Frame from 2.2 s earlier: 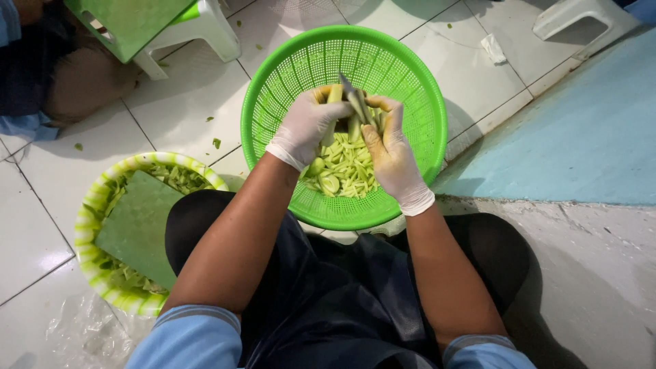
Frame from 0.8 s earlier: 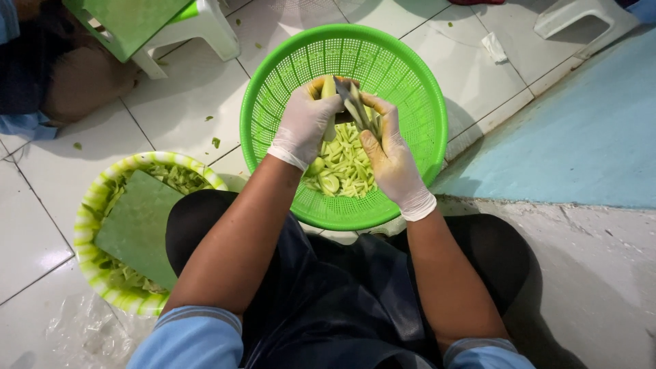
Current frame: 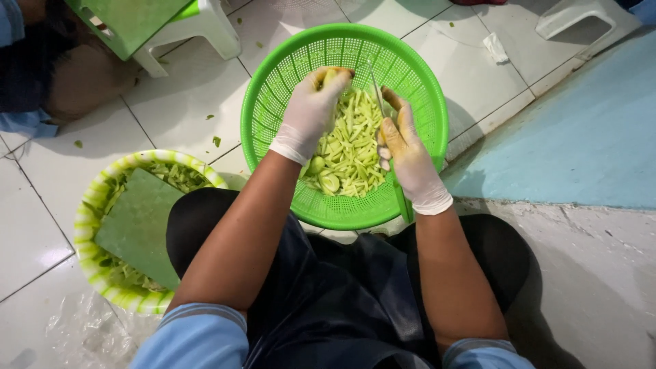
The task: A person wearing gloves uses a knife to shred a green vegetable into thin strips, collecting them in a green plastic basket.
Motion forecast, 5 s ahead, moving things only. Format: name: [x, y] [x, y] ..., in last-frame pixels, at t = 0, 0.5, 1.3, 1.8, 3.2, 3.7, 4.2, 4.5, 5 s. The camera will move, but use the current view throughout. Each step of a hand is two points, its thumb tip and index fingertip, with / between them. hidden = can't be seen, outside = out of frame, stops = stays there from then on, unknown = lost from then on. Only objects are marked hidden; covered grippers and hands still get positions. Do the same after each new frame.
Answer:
green-handled knife: [388, 138] [353, 142] [354, 130] [365, 131] [355, 129] [356, 124] [371, 110] [390, 135] [389, 137]
pale green vegetable wedge: [331, 82] [329, 81] [337, 78] [342, 83] [339, 84] [345, 91] [366, 103] [358, 98] [354, 77]
left hand: [349, 74]/[354, 77] [318, 52]/[336, 52] [324, 51]/[347, 50] [333, 62]/[352, 65] [326, 57]/[342, 62] [333, 67]/[350, 76] [366, 88]/[374, 88] [352, 76]/[366, 74] [348, 71]/[346, 52]
right hand: [385, 120]/[381, 92] [348, 144]/[348, 98] [353, 141]/[353, 100] [367, 138]/[361, 100] [356, 140]/[353, 98] [358, 135]/[357, 94] [373, 118]/[372, 93] [391, 113]/[386, 91] [391, 119]/[397, 80]

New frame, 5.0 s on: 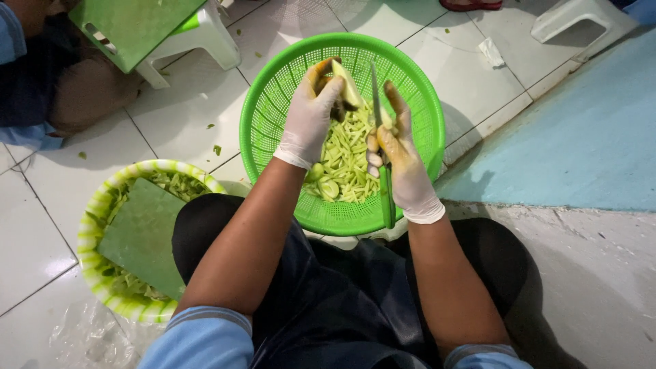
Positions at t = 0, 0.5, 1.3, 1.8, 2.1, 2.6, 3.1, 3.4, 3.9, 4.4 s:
green-handled knife: [381, 144] [384, 139] [375, 148] [368, 152] [368, 151] [370, 151] [368, 150] [365, 147] [369, 149] [363, 140]
pale green vegetable wedge: [346, 85] [358, 92] [348, 88] [347, 84] [348, 82] [350, 82] [351, 83] [350, 86] [340, 95] [328, 93]
left hand: [340, 80]/[338, 62] [361, 106]/[351, 79] [350, 90]/[344, 70] [346, 83]/[350, 73] [349, 82]/[355, 70] [348, 83]/[354, 68] [351, 83]/[358, 70] [348, 85]/[359, 77] [339, 84]/[352, 74] [339, 94]/[338, 79]
right hand: [383, 126]/[387, 88] [393, 121]/[389, 93] [382, 128]/[364, 104] [368, 131]/[360, 93] [369, 131]/[361, 95] [366, 133]/[359, 94] [368, 128]/[361, 95] [365, 128]/[357, 109] [373, 127]/[357, 112] [361, 134]/[356, 100]

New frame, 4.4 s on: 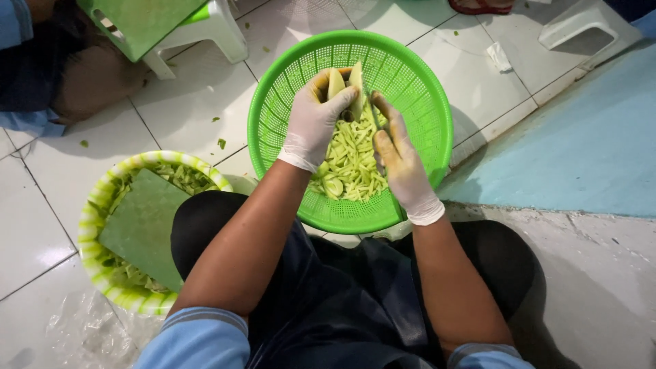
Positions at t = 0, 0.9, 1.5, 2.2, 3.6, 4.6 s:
green-handled knife: [380, 138] [377, 137] [380, 141] [372, 126] [370, 132] [377, 147]
pale green vegetable wedge: [345, 90] [347, 92] [345, 98] [345, 102] [338, 96] [358, 97]
left hand: [357, 91]/[356, 76] [363, 102]/[357, 76] [364, 110]/[360, 85] [359, 117]/[365, 104] [363, 103]/[365, 85] [357, 87]/[363, 68]

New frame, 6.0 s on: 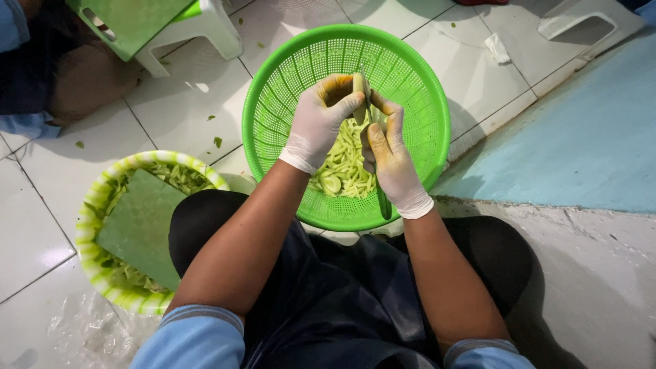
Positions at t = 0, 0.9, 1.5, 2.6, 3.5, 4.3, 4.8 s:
green-handled knife: [373, 141] [373, 135] [372, 125] [370, 121] [363, 129] [371, 120] [368, 130]
pale green vegetable wedge: [359, 96] [352, 79] [361, 90] [361, 105] [347, 83] [363, 106] [350, 90]
left hand: [368, 93]/[361, 82] [350, 89]/[348, 54] [361, 97]/[358, 78] [362, 117]/[362, 91] [340, 97]/[345, 66] [362, 114]/[365, 89] [348, 94]/[344, 71]
right hand: [375, 124]/[372, 96] [369, 130]/[365, 96] [365, 128]/[364, 92] [373, 118]/[373, 85] [363, 134]/[358, 97] [372, 122]/[372, 88] [374, 125]/[369, 94]

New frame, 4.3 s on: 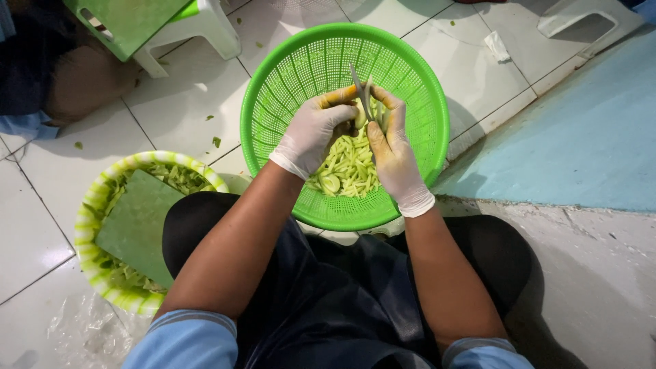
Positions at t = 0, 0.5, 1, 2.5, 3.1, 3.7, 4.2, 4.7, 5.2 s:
green-handled knife: [370, 119] [366, 130] [366, 127] [411, 104] [419, 103] [424, 99] [424, 97] [360, 120] [386, 132]
pale green vegetable wedge: [362, 105] [349, 89] [356, 98] hidden hidden hidden hidden hidden hidden
peeled green vegetable chunk: [330, 183] [330, 183] [330, 183] [330, 183] [330, 183] [330, 183] [330, 183] [321, 147] [270, 122]
left hand: [361, 113]/[364, 88] [347, 93]/[343, 70] [356, 102]/[363, 89] [336, 184]/[339, 170] [368, 160]/[367, 160] [337, 144]/[326, 131] [341, 176]/[347, 157] [338, 158]/[324, 153] [330, 90]/[344, 87]
right hand: [370, 121]/[371, 87] [372, 125]/[367, 93] [366, 128]/[363, 89] [403, 104]/[413, 110] [406, 103]/[418, 108] [413, 99]/[427, 105] [413, 98]/[423, 103] [362, 112]/[359, 115] [361, 109]/[359, 114]

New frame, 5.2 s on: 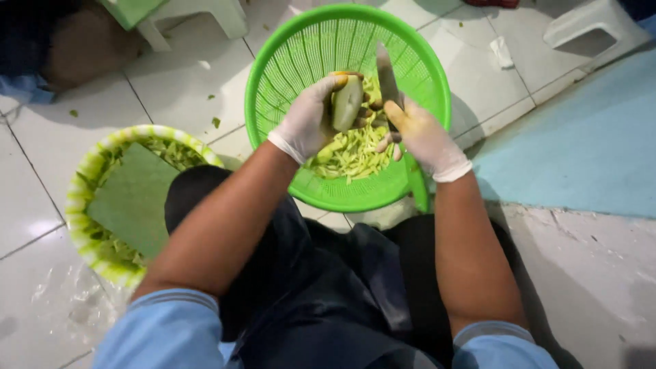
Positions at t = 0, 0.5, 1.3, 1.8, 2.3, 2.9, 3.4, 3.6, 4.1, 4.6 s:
green-handled knife: [398, 123] [392, 120] [371, 128] [348, 137] [339, 131] [352, 132] [357, 133] [353, 136] [347, 141] [344, 138]
peeled green vegetable chunk: [346, 103] [328, 88] [310, 83] [311, 83] [310, 81] [331, 82] [339, 85] [321, 76] [311, 77] [308, 77]
left hand: [346, 79]/[358, 77] [332, 59]/[341, 57] [296, 42]/[332, 55] [285, 45]/[322, 59] [281, 45]/[325, 60] [299, 54]/[355, 70] [309, 43]/[357, 67] [298, 40]/[333, 60] [268, 40]/[322, 58] [274, 49]/[330, 64]
right hand: [378, 99]/[372, 104] [388, 103]/[364, 103] [386, 110]/[352, 86] [345, 131]/[337, 94] [345, 129]/[335, 90] [357, 125]/[350, 104] [355, 117]/[352, 97] [355, 120]/[339, 96] [345, 128]/[335, 93] [345, 131]/[336, 100]

